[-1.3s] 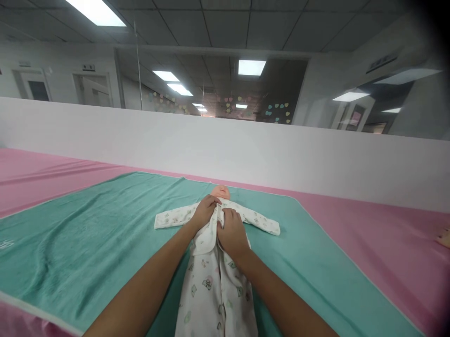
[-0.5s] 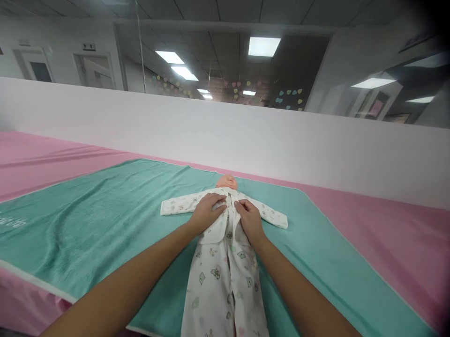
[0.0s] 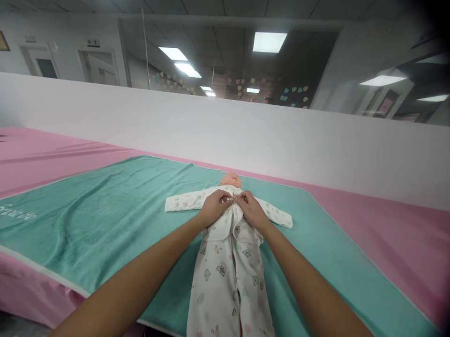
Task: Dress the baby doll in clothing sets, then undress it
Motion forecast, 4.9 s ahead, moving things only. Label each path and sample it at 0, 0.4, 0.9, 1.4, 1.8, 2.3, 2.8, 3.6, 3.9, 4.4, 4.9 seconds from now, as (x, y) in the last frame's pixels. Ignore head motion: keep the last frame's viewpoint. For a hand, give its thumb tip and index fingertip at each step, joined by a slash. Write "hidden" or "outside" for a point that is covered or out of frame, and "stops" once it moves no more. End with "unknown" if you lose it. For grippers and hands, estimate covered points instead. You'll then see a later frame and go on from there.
left hand: (232, 200)/(232, 199) (229, 198)/(230, 199) (232, 197)/(232, 198) (231, 198)/(229, 198) (228, 201)/(229, 195) (225, 202)/(232, 199) (233, 211)/(232, 214) (237, 211)/(235, 211) (237, 208)/(236, 210) (235, 212)/(237, 206) (234, 214)/(238, 206)
right hand: (236, 199)/(237, 203) (236, 197)/(235, 201) (238, 199)/(235, 197) (231, 205)/(231, 199) (229, 205)/(230, 197) (234, 216)/(232, 196) (236, 215)/(241, 217) (236, 215)/(241, 219) (237, 225)/(240, 222) (242, 215)/(241, 218) (239, 217)/(239, 217)

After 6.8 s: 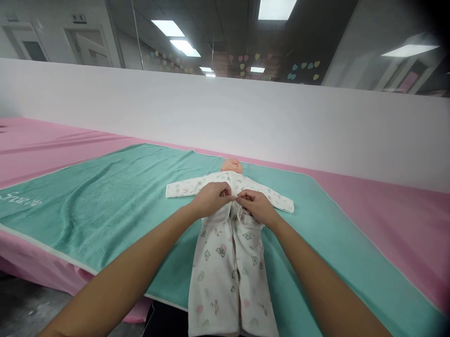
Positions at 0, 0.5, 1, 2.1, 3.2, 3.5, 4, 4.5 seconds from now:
left hand: (237, 196)/(230, 199) (236, 193)/(233, 197) (237, 194)/(233, 198) (237, 199)/(238, 194) (234, 193)/(236, 194) (234, 192)/(235, 194) (205, 182)/(206, 179) (175, 182)/(170, 185)
right hand: (239, 198)/(238, 203) (239, 199)/(239, 199) (237, 200)/(236, 201) (235, 202)/(239, 199) (237, 199)/(238, 198) (237, 200)/(234, 199) (263, 195)/(261, 194) (293, 200)/(294, 207)

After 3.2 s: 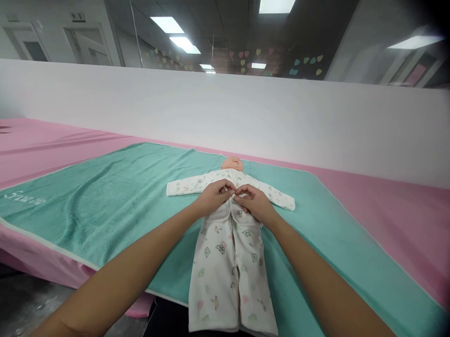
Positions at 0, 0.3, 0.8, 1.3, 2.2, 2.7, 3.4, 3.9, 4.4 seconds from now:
white printed baby shirt: (232, 195) (232, 195) (231, 193) (232, 193) (232, 192) (230, 192) (233, 193) (233, 193) (240, 201)
left hand: (233, 191)/(236, 192) (233, 190)/(235, 192) (204, 181)/(206, 177) (175, 180)/(170, 183) (165, 180)/(163, 173) unknown
right hand: (236, 197)/(237, 196) (237, 198)/(234, 197) (263, 193)/(261, 192) (293, 197)/(295, 205) unknown

